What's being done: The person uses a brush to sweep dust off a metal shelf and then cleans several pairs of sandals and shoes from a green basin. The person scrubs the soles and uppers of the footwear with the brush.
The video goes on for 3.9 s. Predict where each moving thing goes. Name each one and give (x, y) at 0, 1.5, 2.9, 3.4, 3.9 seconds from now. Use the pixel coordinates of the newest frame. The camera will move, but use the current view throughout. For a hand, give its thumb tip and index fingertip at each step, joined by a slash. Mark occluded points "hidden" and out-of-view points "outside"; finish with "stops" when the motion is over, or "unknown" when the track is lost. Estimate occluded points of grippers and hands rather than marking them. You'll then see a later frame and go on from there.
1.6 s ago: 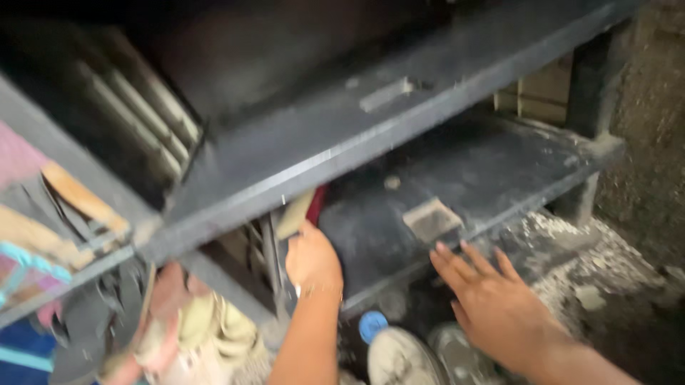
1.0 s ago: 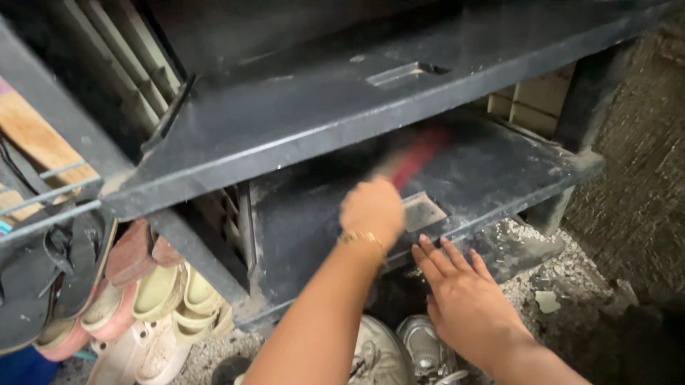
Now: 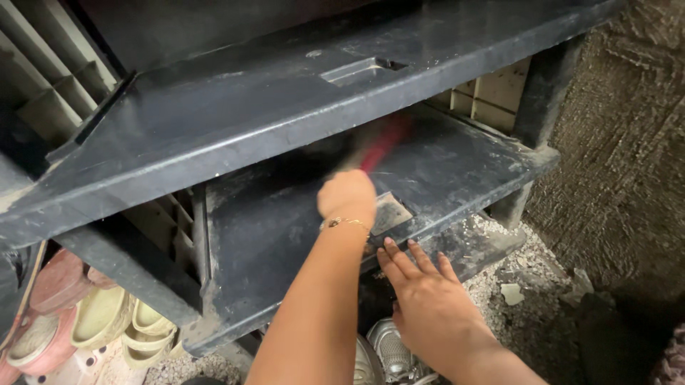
red and white hand brush: (375, 153) (279, 192) (274, 290) (245, 223) (326, 236)
left hand: (355, 183)/(354, 188) (274, 218)/(260, 210) (274, 363)/(257, 306) (259, 249)/(247, 237) (311, 271)/(303, 273)
right hand: (402, 304)/(385, 245) (406, 312)/(387, 255) (401, 310)/(385, 255) (400, 306)/(386, 254) (445, 288)/(445, 252)

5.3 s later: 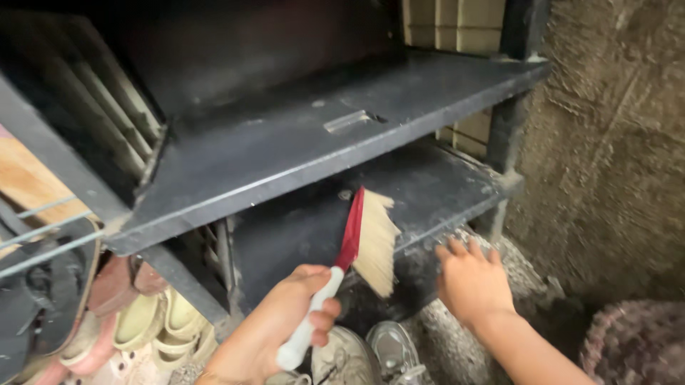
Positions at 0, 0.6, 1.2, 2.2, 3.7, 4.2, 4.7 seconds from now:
red and white hand brush: (348, 262) (370, 254) (377, 240) (315, 209) (375, 185) (365, 178) (500, 212)
left hand: (324, 273)/(331, 275) (359, 277)/(335, 277) (365, 261)/(342, 257) (301, 220)/(295, 219) (525, 233)/(514, 223) (348, 209)/(336, 199) (467, 245)/(459, 239)
right hand: (449, 281)/(444, 256) (429, 270)/(423, 228) (425, 302)/(424, 259) (456, 318)/(434, 264) (451, 324)/(450, 311) (466, 304)/(454, 278) (535, 253)/(537, 198)

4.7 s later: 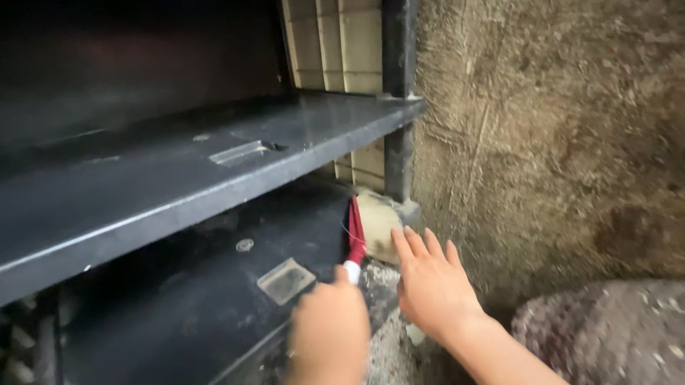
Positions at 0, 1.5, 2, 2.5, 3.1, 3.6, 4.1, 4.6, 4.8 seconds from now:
red and white hand brush: (361, 246) (331, 262) (257, 261) (259, 314) (214, 299) (270, 305) (242, 276) (260, 300) (217, 288)
left hand: (343, 287)/(338, 281) (292, 312)/(286, 287) (236, 329)/(229, 294) (206, 370)/(205, 326) (195, 357)/(191, 324) (230, 353)/(224, 327) (207, 344)/(200, 320) (221, 354)/(214, 334) (208, 342)/(197, 334)
right hand: (406, 281)/(397, 227) (411, 294)/(402, 231) (410, 308)/(400, 243) (408, 306)/(393, 247) (407, 311)/(387, 255) (399, 315)/(379, 260) (398, 319)/(377, 263) (398, 317)/(381, 260) (405, 310)/(390, 254)

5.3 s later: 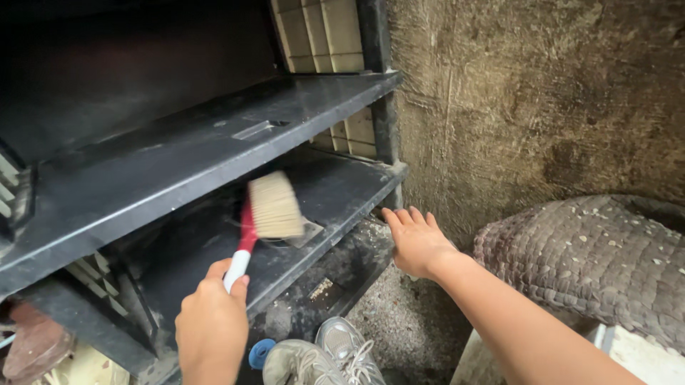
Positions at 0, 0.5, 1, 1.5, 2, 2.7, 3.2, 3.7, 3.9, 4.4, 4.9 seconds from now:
red and white hand brush: (254, 233) (287, 250) (321, 294) (275, 302) (367, 253) (367, 261) (339, 241) (377, 257) (354, 248) (331, 287) (358, 288)
left hand: (247, 283)/(236, 271) (279, 278)/(269, 289) (284, 341)/(273, 335) (289, 317)/(284, 320) (348, 286)/(343, 286) (349, 285)/(344, 282) (343, 254)/(336, 261) (356, 281)/(355, 286) (356, 264)/(351, 272) (327, 316)/(322, 318) (337, 324)/(332, 322)
right hand: (400, 251)/(387, 207) (374, 281)/(357, 236) (396, 266)/(372, 222) (418, 257)/(400, 208) (440, 240)/(425, 195) (439, 246)/(430, 196) (438, 243)/(428, 211) (446, 250)/(436, 226) (448, 243)/(438, 221) (431, 254)/(415, 234) (403, 284)/(385, 268)

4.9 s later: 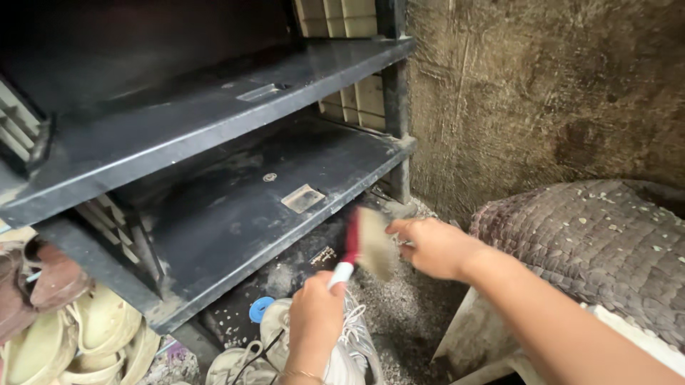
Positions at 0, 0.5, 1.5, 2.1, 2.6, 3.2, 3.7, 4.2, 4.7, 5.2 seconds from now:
red and white hand brush: (358, 253) (262, 290) (401, 248) (343, 210) (386, 207) (400, 241) (364, 240) (366, 245) (382, 252) (410, 264)
small round blue plastic lid: (261, 309) (281, 291) (454, 266) stops
left hand: (334, 287)/(329, 285) (277, 305)/(265, 305) (373, 271)/(370, 262) (343, 219)/(339, 218) (360, 231)/(355, 221) (372, 258)/(369, 247) (334, 269)/(331, 256) (339, 274)/(334, 265) (359, 285)/(352, 275) (377, 281)/(374, 268)
right hand: (404, 252)/(387, 235) (388, 266)/(371, 251) (420, 232)/(404, 207) (424, 217)/(413, 185) (412, 221)/(412, 175) (412, 221)/(412, 185) (418, 227)/(417, 192) (417, 233)/(415, 200) (421, 234)/(417, 202) (424, 230)/(418, 199)

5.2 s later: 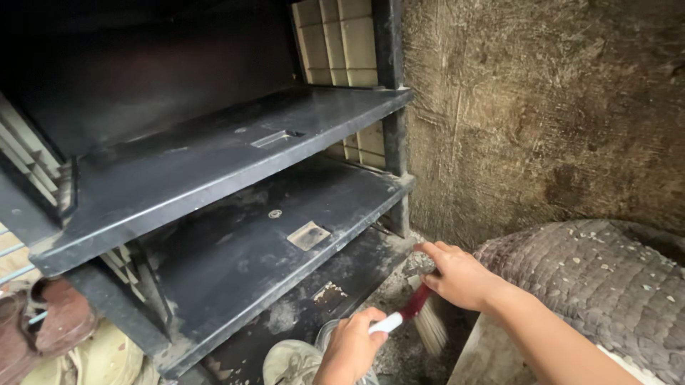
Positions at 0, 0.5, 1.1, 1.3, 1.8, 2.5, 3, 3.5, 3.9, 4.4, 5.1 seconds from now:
red and white hand brush: (412, 312) (389, 276) (317, 246) (250, 253) (265, 231) (248, 236) (316, 183) (383, 211) (273, 217) (329, 154) (327, 156)
left hand: (380, 331)/(377, 318) (375, 309)/(366, 299) (269, 310)/(271, 274) (233, 291)/(229, 271) (267, 269)/(256, 262) (253, 263)/(251, 268) (305, 201)/(303, 201) (362, 235)/(360, 235) (266, 237)/(258, 239) (322, 172)/(319, 179) (332, 168)/(329, 173)
right hand: (423, 279)/(415, 248) (432, 272)/(422, 241) (452, 251)/(438, 212) (440, 254)/(424, 214) (416, 261)/(405, 211) (418, 263)/(407, 210) (427, 264)/(420, 210) (430, 249)/(429, 197) (421, 270)/(415, 211) (428, 235)/(422, 182) (425, 225)/(416, 175)

